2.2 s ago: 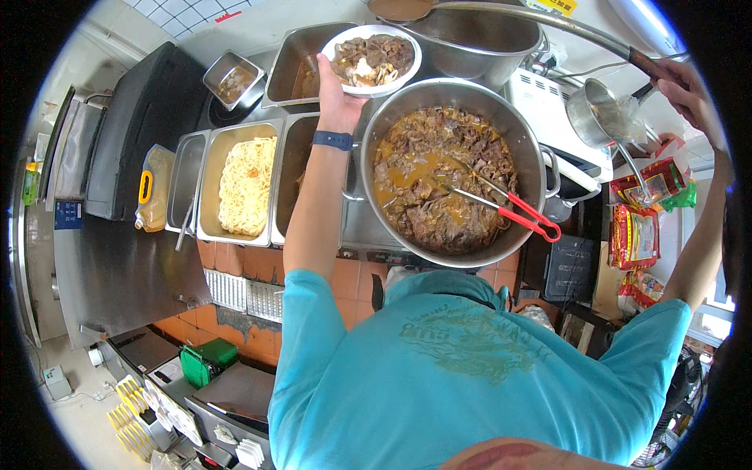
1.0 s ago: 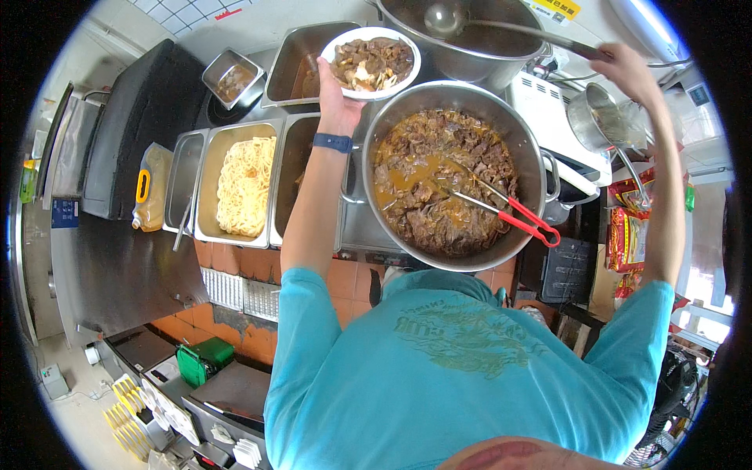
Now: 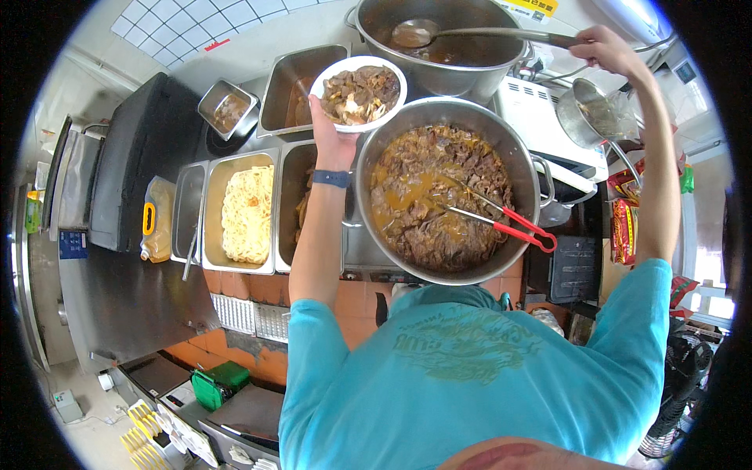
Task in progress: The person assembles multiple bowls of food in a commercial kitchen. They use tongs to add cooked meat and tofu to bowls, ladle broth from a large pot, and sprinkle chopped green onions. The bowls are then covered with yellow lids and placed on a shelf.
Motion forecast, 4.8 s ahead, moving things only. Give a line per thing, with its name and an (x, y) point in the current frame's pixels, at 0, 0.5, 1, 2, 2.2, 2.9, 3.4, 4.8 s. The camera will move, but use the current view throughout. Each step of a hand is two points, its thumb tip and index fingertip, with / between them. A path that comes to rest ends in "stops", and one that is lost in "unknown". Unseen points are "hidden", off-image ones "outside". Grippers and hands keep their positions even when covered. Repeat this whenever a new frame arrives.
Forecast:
white bowl of meat and noodles: (358, 94) (359, 85) (351, 93) (296, 294) (315, 392) outside outside outside
long metal ladle with wooden handle: (493, 33) (536, 28) (527, 59) hidden hidden hidden hidden hidden
left hand: (311, 96)/(335, 83) (307, 82)/(336, 73) (297, 86)/(329, 80) (259, 321)/(261, 284) (298, 409)/(291, 385) outside/(352, 467) outside outside
right hand: (574, 48)/(579, 53) (657, 86)/(659, 68) (663, 153)/(668, 114) unknown

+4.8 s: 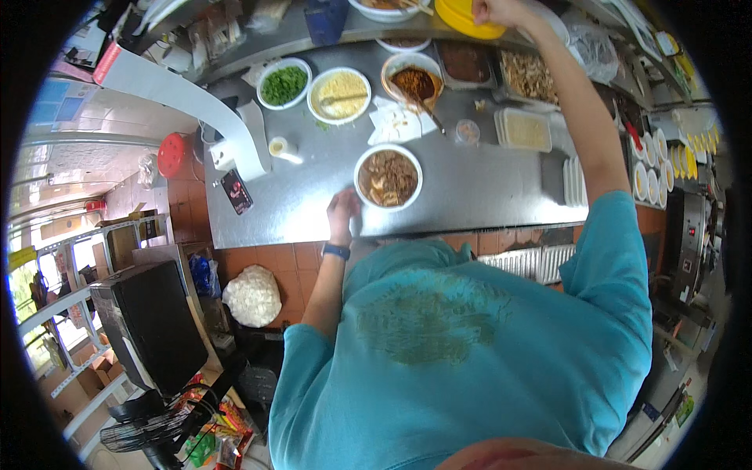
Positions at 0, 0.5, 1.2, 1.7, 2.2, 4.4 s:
white bowl of meat and noodles: (388, 177) (374, 174) (395, 189) (395, 186) (424, 177) (251, 182)
yellow plastic lid: (469, 13) (414, 192) (395, 185) (395, 182) (424, 171) (254, 178)
left hand: (345, 191)/(352, 191) (349, 178)/(353, 174) (375, 158)/(374, 157) (370, 199)/(365, 196) (333, 121)/(317, 103) (188, 225)/(213, 197)
right hand: (479, 18)/(480, 12) (458, 187)/(458, 176) (407, 154)/(410, 156) (417, 201)/(418, 194) (437, 196)/(442, 187) (104, 61)/(132, 5)

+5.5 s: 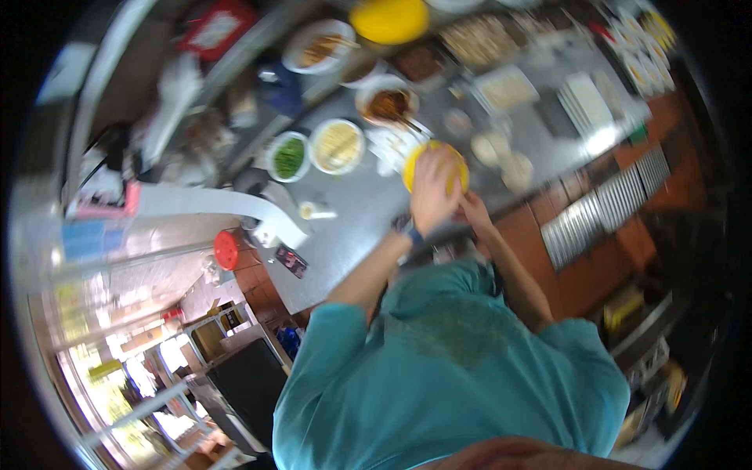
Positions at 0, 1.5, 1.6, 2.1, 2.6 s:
white bowl of meat and noodles: (435, 176) (39, 161) (39, 161) hidden hidden
curled pink order ticket: outside outside outside outside (158, 59)
left hand: (455, 173)/(460, 161) (49, 274)/(36, 283) (47, 231)/(30, 239) unknown
right hand: (461, 196)/(461, 199) (52, 148)/(54, 137) (87, 93)/(89, 85) outside (131, 22)/(137, 34)

